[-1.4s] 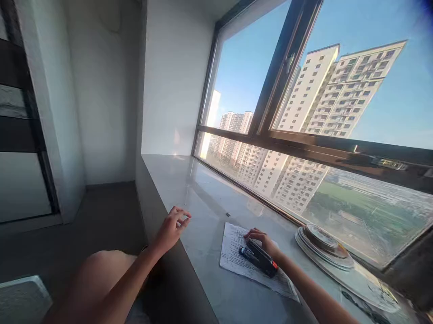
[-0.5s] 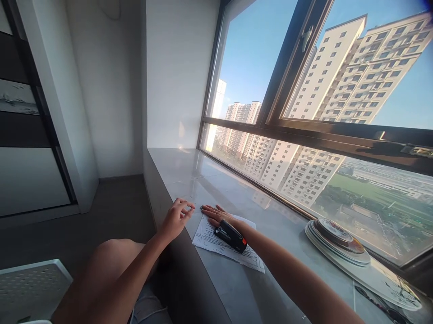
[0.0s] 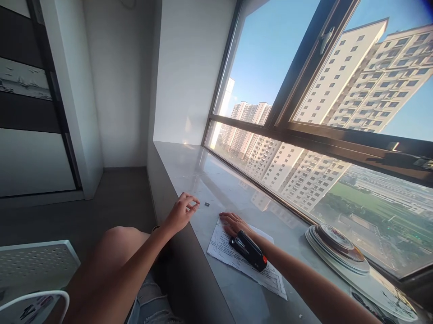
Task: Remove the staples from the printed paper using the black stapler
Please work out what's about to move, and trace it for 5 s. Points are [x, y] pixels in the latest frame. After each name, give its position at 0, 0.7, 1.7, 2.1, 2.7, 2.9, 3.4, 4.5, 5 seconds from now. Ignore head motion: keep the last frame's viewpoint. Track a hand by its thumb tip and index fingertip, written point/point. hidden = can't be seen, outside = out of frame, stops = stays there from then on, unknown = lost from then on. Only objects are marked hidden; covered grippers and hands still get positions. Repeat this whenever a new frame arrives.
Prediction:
black stapler with orange button: [249, 251] [249, 251] [284, 237] [278, 238] [262, 231] [259, 230] [256, 232] stops
left hand: [199, 204]/[200, 206] [205, 230]/[209, 229] stops
right hand: [224, 228]/[217, 220] [234, 206]/[226, 210] [277, 242]/[270, 230] [274, 243]/[268, 231] [261, 235]/[254, 226] stops

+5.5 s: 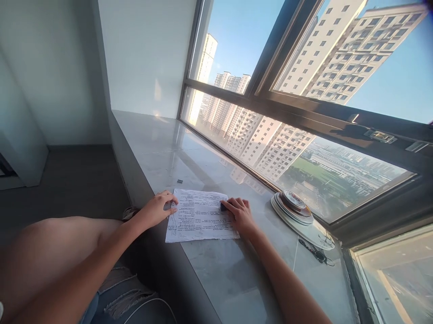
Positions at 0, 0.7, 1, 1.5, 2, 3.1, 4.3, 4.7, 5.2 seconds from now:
black stapler with orange button: [227, 207] [234, 193] [207, 208] [206, 209] [206, 210] [208, 208] [184, 216] stops
left hand: [177, 208]/[178, 206] [181, 202]/[187, 198] [186, 212]/[194, 202] [184, 203]/[190, 198] [181, 208]/[189, 199] [178, 189]/[177, 188] [167, 184]/[167, 187] [167, 185]/[168, 189] [167, 186]/[169, 192]
right hand: [228, 210]/[220, 200] [236, 198]/[236, 189] [205, 213]/[204, 202] [220, 207]/[212, 200] [221, 204]/[212, 200] [208, 212]/[211, 206] [212, 185]/[210, 190] [206, 177]/[199, 176] [180, 182]/[176, 182]

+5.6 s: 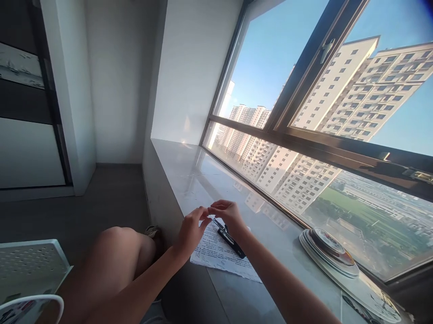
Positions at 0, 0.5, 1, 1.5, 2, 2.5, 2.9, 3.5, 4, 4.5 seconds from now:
black stapler with orange button: [231, 240] [231, 240] [240, 238] [243, 240] [245, 241] [248, 243] [250, 243] [242, 240] [237, 221] [237, 221]
small strip of staples: [208, 212] [213, 217] [213, 225] hidden hidden hidden hidden hidden hidden hidden
left hand: [211, 218]/[211, 215] [214, 221]/[215, 220] [212, 224]/[216, 225] [210, 234]/[213, 235] [210, 237]/[213, 236] [210, 236]/[212, 235] [206, 233]/[208, 236] [208, 225]/[208, 219] [203, 213]/[203, 216] [214, 213]/[217, 213]
right hand: [208, 208]/[211, 209] [222, 218]/[221, 218] [231, 239]/[229, 227] [229, 244]/[226, 229] [229, 245]/[227, 230] [230, 244]/[227, 230] [231, 244]/[227, 230] [221, 244]/[220, 229] [250, 227]/[239, 229] [246, 231]/[243, 234]

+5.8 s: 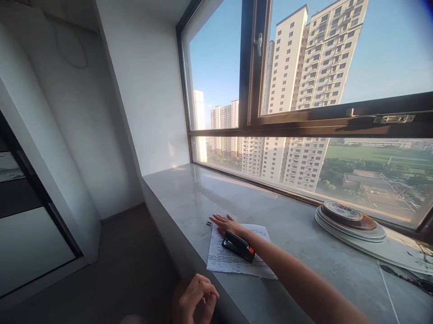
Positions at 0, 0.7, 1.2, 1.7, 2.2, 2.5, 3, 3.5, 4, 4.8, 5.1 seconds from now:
black stapler with orange button: [238, 247] [238, 247] [238, 247] [238, 247] [255, 241] [288, 239] [286, 243] [274, 241] [268, 242] [263, 241] [261, 242]
printed white paper: [238, 252] [238, 252] [238, 252] [238, 252] [238, 252] [238, 252] [244, 261] [247, 263] [253, 265] stops
left hand: [214, 292]/[218, 303] [214, 255]/[220, 249] [211, 261]/[214, 249] [211, 260]/[215, 249] [210, 259]/[215, 249] [208, 259]/[213, 249] [244, 259]/[245, 245] [245, 265]/[255, 249] stops
right hand: [217, 229]/[210, 218] [221, 246]/[217, 248] [214, 244]/[214, 249] [240, 228]/[234, 231] [258, 244]/[252, 231] [286, 238]/[277, 227] [276, 241]/[265, 230] [265, 239]/[252, 228] [264, 244]/[250, 231] [261, 245]/[247, 234] [257, 245]/[245, 236]

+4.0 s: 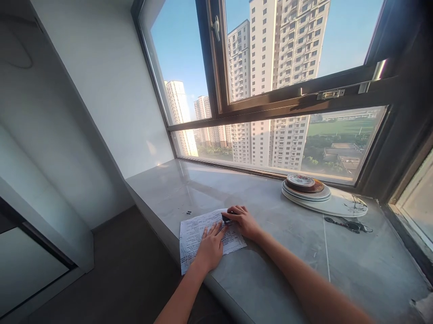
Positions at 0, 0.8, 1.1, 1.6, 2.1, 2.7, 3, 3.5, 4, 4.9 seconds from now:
black stapler with orange button: [227, 218] [227, 217] [226, 219] [238, 212] [220, 221] [223, 230] [223, 229] [217, 224] [226, 222] [229, 224]
left hand: [220, 241]/[228, 225] [219, 240]/[228, 225] [219, 241]/[228, 227] [220, 240]/[229, 228] [211, 226]/[212, 222] [203, 219]/[208, 221] [196, 220]/[202, 220] [193, 221]/[198, 218] [199, 226]/[200, 221] [192, 212]/[194, 207]
right hand: [233, 221]/[220, 212] [232, 222]/[219, 215] [229, 223]/[218, 217] [243, 214]/[235, 205] [221, 224]/[219, 214] [229, 214]/[225, 218] [231, 216]/[227, 219] [224, 228]/[214, 224] [227, 226]/[225, 218] [221, 203]/[224, 205]

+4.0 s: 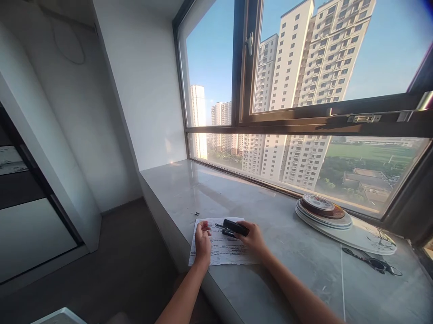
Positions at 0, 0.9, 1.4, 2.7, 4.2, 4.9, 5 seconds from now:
black stapler with orange button: [234, 229] [236, 233] [236, 233] [233, 230] [237, 235] [260, 241] [266, 244]
left hand: [207, 228]/[208, 223] [201, 213]/[204, 209] [195, 215]/[198, 214] [220, 225]/[226, 225] [224, 234]/[224, 224] [203, 225]/[208, 223] [203, 225]/[208, 223]
right hand: [235, 233]/[233, 226] [231, 210]/[233, 212] [238, 205]/[237, 206] [234, 233]/[235, 231] [237, 237]/[235, 232] [259, 248]/[259, 240] [263, 233]/[261, 236]

